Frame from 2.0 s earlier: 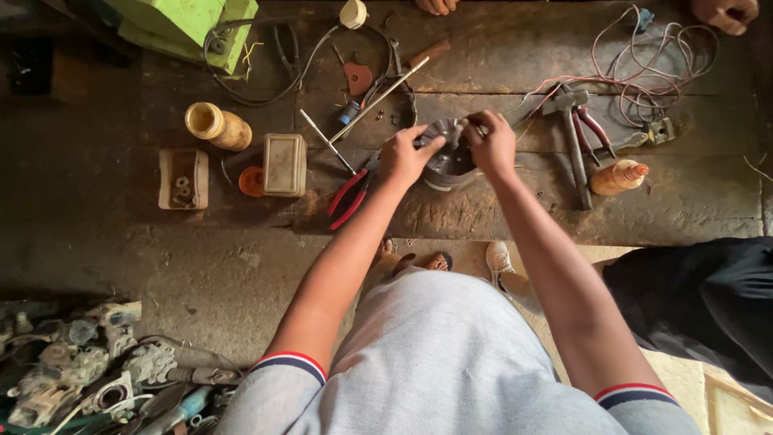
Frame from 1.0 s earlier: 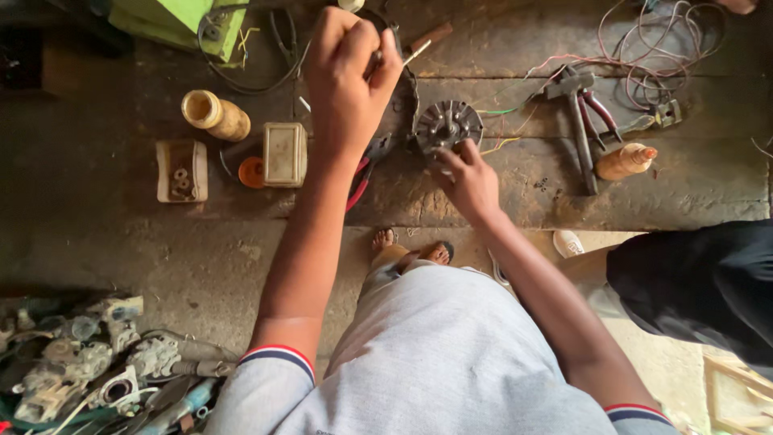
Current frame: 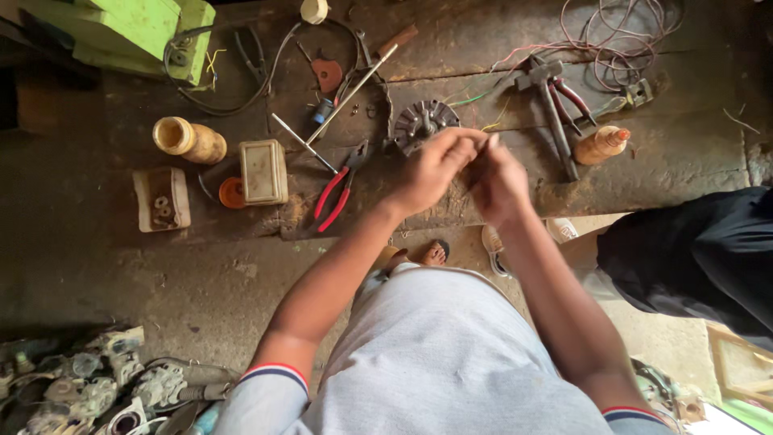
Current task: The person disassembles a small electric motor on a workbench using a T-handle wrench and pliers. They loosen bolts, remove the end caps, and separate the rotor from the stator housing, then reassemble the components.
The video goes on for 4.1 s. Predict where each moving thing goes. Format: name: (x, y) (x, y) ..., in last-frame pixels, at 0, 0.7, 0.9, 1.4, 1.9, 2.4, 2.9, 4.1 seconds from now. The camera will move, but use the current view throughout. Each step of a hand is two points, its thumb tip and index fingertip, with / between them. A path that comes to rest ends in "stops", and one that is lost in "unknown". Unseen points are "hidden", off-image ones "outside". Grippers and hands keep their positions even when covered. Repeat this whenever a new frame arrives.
finned front end cap with shaft hole: (426, 126) (447, 135) (443, 136) (442, 110) (404, 62) (432, 61) (482, 66) hidden
motor rotor with shaft: (425, 118) (425, 118) (425, 118) (435, 104) (414, 92) (430, 89) (472, 87) hidden
cup-shaped rear end cap with label: (427, 173) (427, 173) (427, 173) (427, 173) (427, 173) (427, 173) (427, 173) (463, 162)
left hand: (458, 142)/(466, 133) (454, 170)/(425, 104) (455, 168)/(424, 105) (461, 142)/(416, 80) (420, 76)/(384, 54) (418, 55)/(403, 65) (437, 140)/(433, 123) (427, 152)/(436, 150)
right hand: (496, 129)/(478, 137) (500, 166)/(518, 138) (477, 182)/(480, 156) (474, 186)/(485, 163) (471, 188)/(483, 162) (470, 192)/(484, 166) (472, 192)/(486, 164) (446, 187)/(476, 136)

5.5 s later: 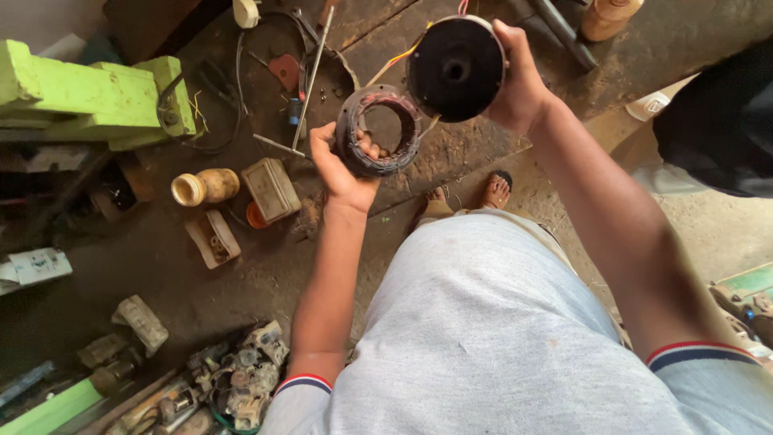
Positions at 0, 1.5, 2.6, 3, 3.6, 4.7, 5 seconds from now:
stator ring with copper windings: (379, 130) (370, 123) (369, 75) (372, 67) (328, 63) stops
cup-shaped rear end cap with label: (455, 69) (437, 88) (387, 37) outside stops
left hand: (330, 123)/(354, 132) (317, 123)/(345, 118) (337, 64)/(364, 50) (356, 64)/(378, 61) (300, 168)/(304, 163) (255, 266)/(270, 275) (253, 268)/(267, 278)
right hand: (505, 26)/(443, 46) (508, 65)/(444, 81) (452, 37)/(462, 21) (464, 82)/(472, 63) (460, 127)/(460, 116) (468, 122)/(475, 115) (466, 120)/(475, 114)

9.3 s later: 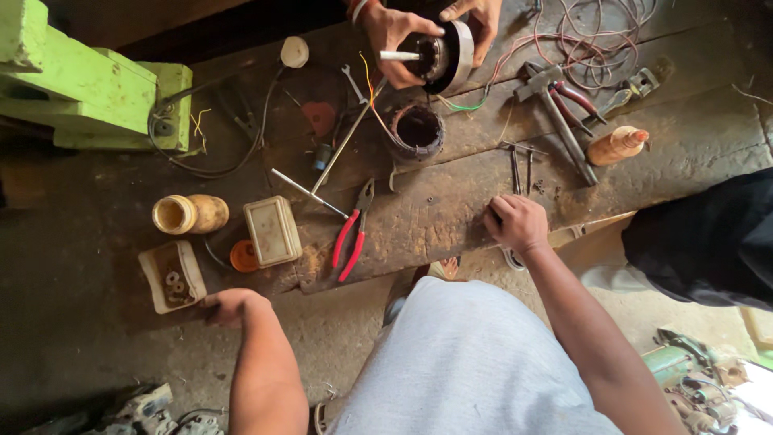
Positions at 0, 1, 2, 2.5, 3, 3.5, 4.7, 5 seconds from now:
motor rotor with shaft: (429, 57) (429, 57) (453, 21) (446, 31) (445, 52) (446, 59) (449, 57) (452, 55)
cup-shaped rear end cap with label: (454, 57) (454, 57) outside outside outside outside outside outside
left hand: (200, 303)/(205, 316) (200, 306)/(203, 322) (437, 89)/(431, 24) (444, 110)/(434, 42) (449, 130)/(434, 73) (448, 136)/(438, 80) (455, 132)/(449, 77) (455, 130)/(454, 76)
right hand: (486, 212)/(495, 210) (485, 207)/(495, 206) (476, 61)/(451, 79) (487, 77)/(472, 76) (458, 109)/(466, 83) (463, 114)/(470, 83) (469, 119)/(476, 89) (464, 120)/(474, 87)

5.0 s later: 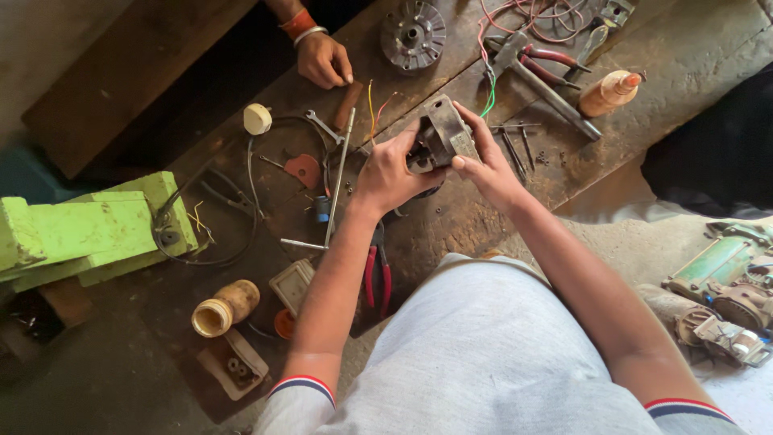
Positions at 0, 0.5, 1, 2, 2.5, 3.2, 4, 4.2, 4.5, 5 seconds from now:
motor rotor with shaft: (419, 155) (422, 156) (424, 156) (404, 161) (408, 159) (419, 174) (479, 180) (470, 130) (465, 143) (457, 162)
cup-shaped rear end cap with label: (448, 130) (451, 132) (453, 135) (429, 126) (433, 123) (459, 157) (498, 155) (464, 110) (460, 118) (448, 145)
left hand: (447, 171)/(428, 113) (449, 174)/(426, 116) (452, 175)/(429, 117) (406, 151)/(405, 157) (403, 143)/(410, 168) (447, 191)/(438, 146) (505, 170)/(493, 107) (471, 132)/(444, 109) (426, 144)/(427, 123) (427, 155)/(439, 120)
right hand: (453, 162)/(454, 106) (460, 163)/(459, 109) (464, 163)/(461, 111) (469, 132)/(468, 127) (477, 131)/(476, 119) (499, 135)/(501, 119) (513, 116)/(475, 134) (516, 109)/(486, 120) (460, 168)/(483, 124) (457, 190)/(479, 132)

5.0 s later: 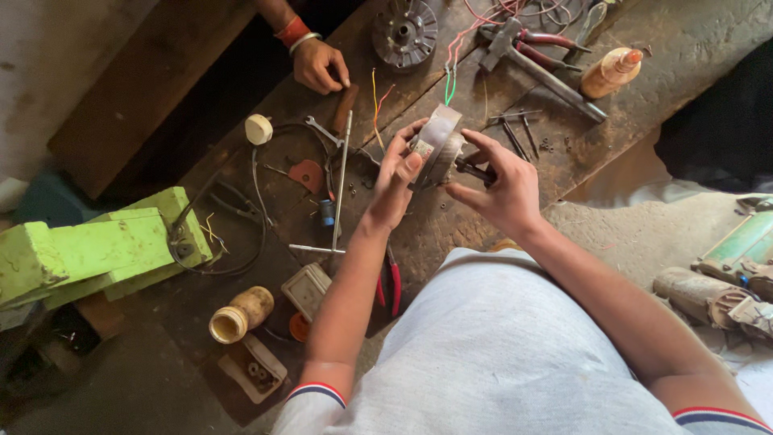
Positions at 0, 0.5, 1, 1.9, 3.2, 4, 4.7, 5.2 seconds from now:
finned front end cap with shaft hole: (405, 33) (405, 33) (405, 33) (513, 38) (499, 148) (490, 180) (484, 175) (445, 163)
motor rotor with shaft: (448, 160) (448, 158) (422, 163) (405, 161) (424, 164) (427, 173) (423, 173) (419, 172)
cup-shaped rear end cap with label: (432, 144) (432, 143) (406, 166) (386, 170) (403, 166) stops
left hand: (413, 155)/(426, 120) (411, 155)/(425, 123) (380, 156)/(406, 135) (370, 164)/(391, 149) (406, 168)/(392, 128) (410, 182)/(408, 135) (408, 176)/(407, 132) (396, 162)/(415, 131)
right hand: (450, 187)/(465, 128) (450, 188)/(465, 130) (432, 172)/(443, 108) (556, 31)/(498, 23) (503, 176)/(504, 128) (510, 232)/(489, 125) (495, 229)/(483, 132) (445, 220)/(467, 126)

